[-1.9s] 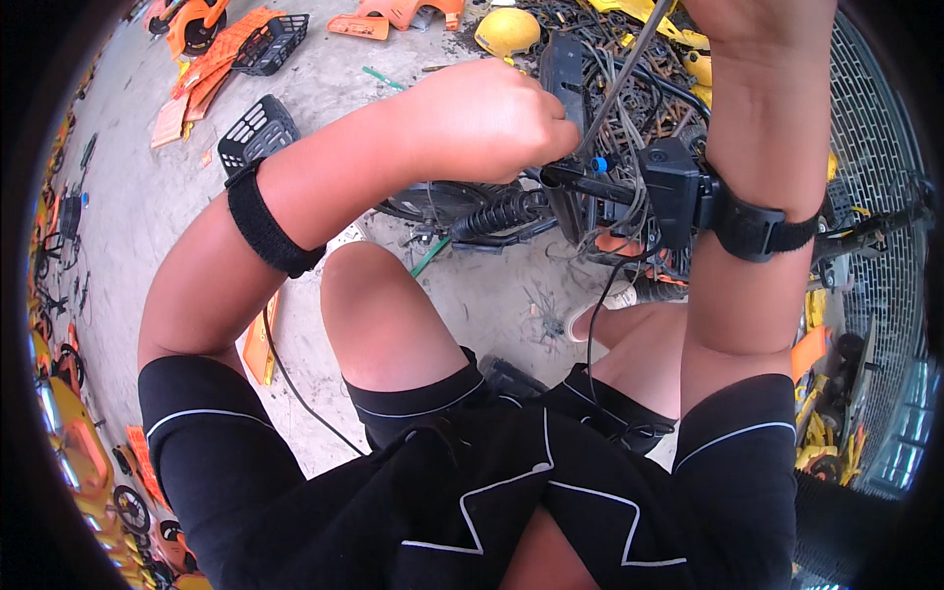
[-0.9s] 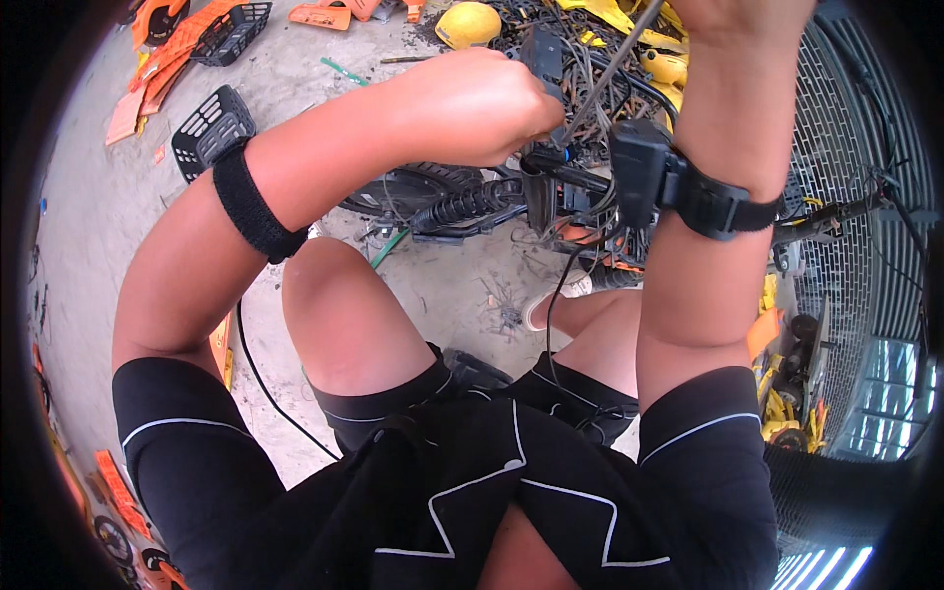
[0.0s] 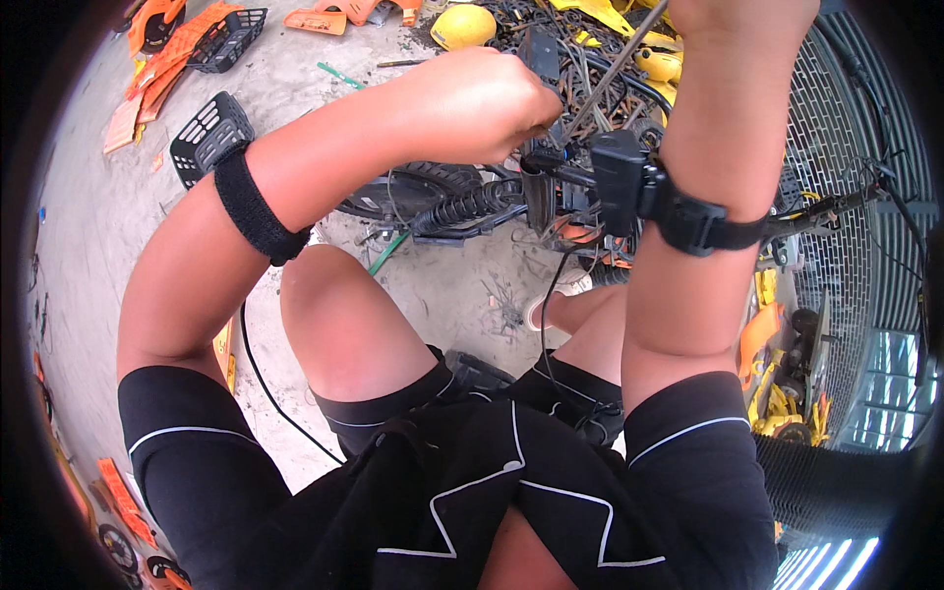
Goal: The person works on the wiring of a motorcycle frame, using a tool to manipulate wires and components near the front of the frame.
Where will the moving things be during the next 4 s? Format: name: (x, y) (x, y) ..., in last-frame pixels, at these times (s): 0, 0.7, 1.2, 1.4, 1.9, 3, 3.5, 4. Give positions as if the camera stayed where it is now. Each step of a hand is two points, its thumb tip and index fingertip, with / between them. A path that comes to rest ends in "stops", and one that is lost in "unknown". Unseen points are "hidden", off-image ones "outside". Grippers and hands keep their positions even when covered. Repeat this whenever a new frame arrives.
long black-handled screwdriver: (646, 27) (626, 27) (736, 109) (755, 159) (735, 213) (651, 211) (627, 195) (616, 206)
gray cable: (391, 189) (408, 138) hidden hidden hidden hidden hidden hidden
gray cable: hidden hidden (598, 141) (599, 154) (570, 154) (598, 171) (584, 165) (574, 166)
left hand: (513, 130)/(515, 123) outside (563, 145)/(566, 122) (563, 157)/(572, 140) (540, 162)/(539, 143) (571, 188)/(566, 175) (562, 176)/(577, 149) (557, 181)/(564, 162)

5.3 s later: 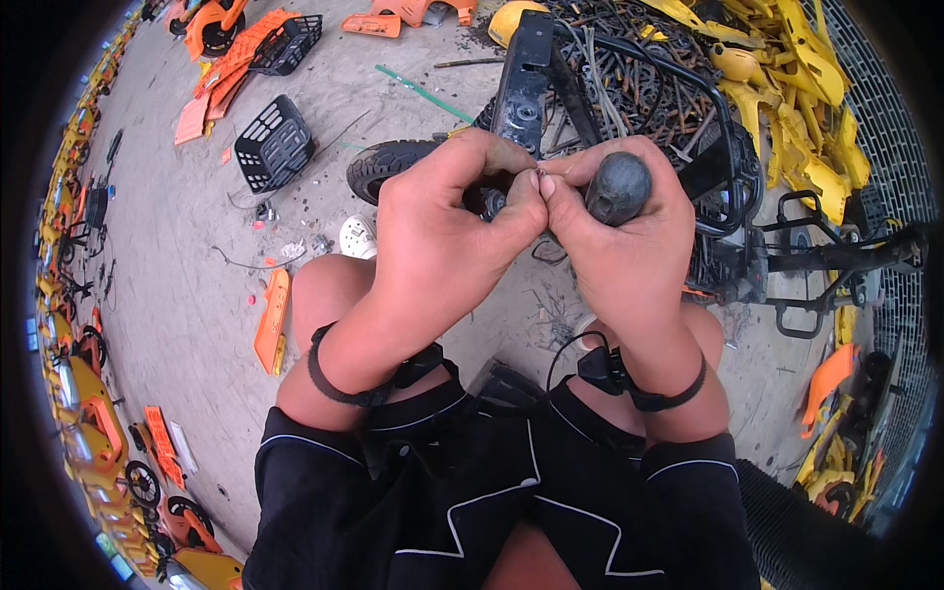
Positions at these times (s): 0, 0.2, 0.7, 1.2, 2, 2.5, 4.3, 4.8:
long black-handled screwdriver: (612, 196) (614, 189) (592, 223) (585, 215) (769, 213) (749, 172) hidden (731, 187)
gray cable: (538, 168) (541, 168) (549, 151) (546, 143) (550, 168) (536, 154) (542, 158) (543, 156)
left hand: (530, 181)/(527, 171) (529, 180)/(527, 172) (542, 180)/(529, 151) (533, 189)/(526, 155) (489, 124)/(506, 109) (478, 154)/(512, 136) (470, 157)/(515, 134) (479, 156)/(513, 133)
right hand: (544, 181)/(569, 171) (547, 180)/(568, 172) (562, 150)/(574, 150) (566, 129)/(581, 134) unknown

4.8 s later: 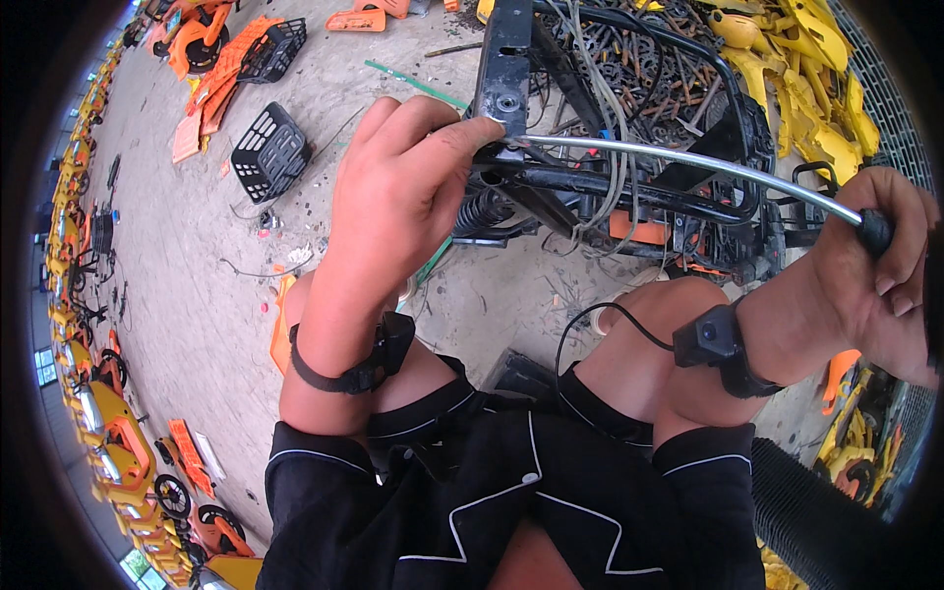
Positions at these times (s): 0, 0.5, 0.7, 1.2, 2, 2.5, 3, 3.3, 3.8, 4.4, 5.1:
long black-handled screwdriver: (745, 171) (741, 162) (746, 170) (755, 180) (742, 160) (760, 133) (620, 11) (534, 2) (475, 10) (456, 4) (768, 85)
left hand: (461, 156)/(494, 129) (495, 152)/(499, 133) (496, 153)/(500, 135) (495, 148)/(499, 132) (494, 149)/(498, 133) (488, 150)/(489, 134) (492, 151)/(493, 139) (492, 150)/(491, 140) (495, 150)/(490, 137) (499, 145)/(487, 135) (506, 179)/(508, 160)

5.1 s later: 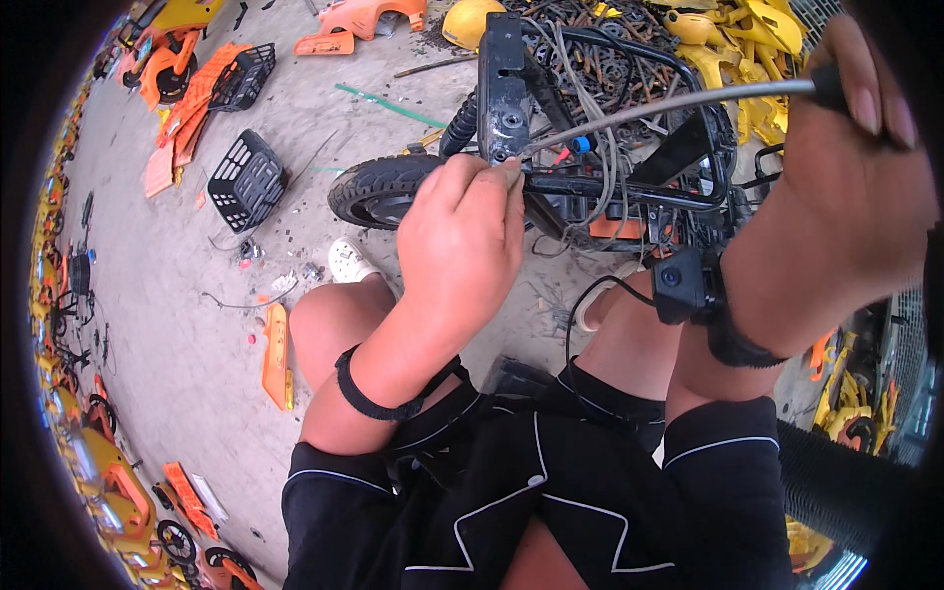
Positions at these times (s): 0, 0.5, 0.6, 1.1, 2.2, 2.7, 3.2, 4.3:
long black-handled screwdriver: (730, 93) (727, 163) (727, 168) (783, 226) (767, 216) (747, 173) (728, 170) (720, 165)
left hand: (511, 186)/(513, 169) (515, 195)/(519, 170) (514, 194)/(518, 170) (509, 188)/(503, 167) (495, 167)/(497, 151) stops

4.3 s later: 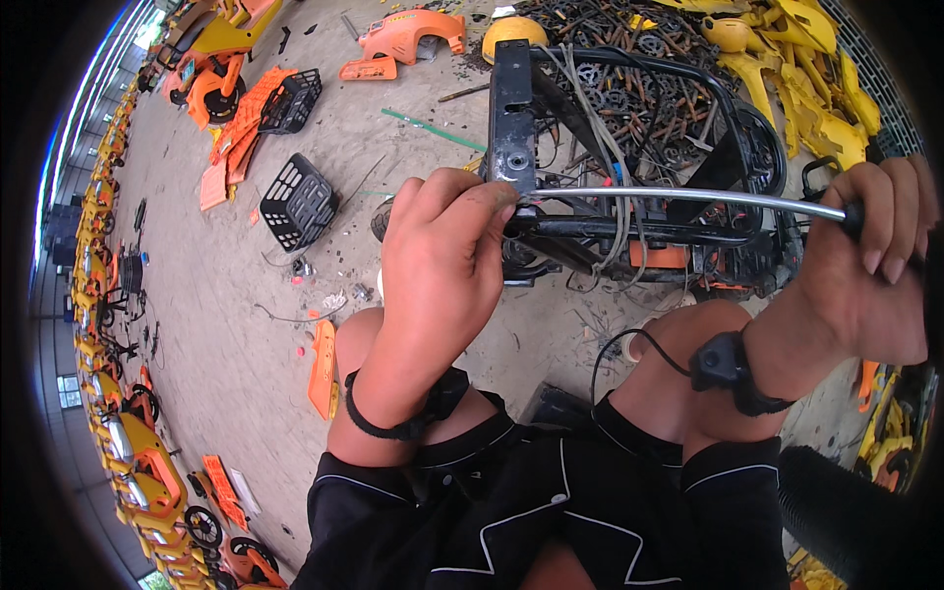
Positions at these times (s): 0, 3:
gray cable: (537, 201) (419, 252)

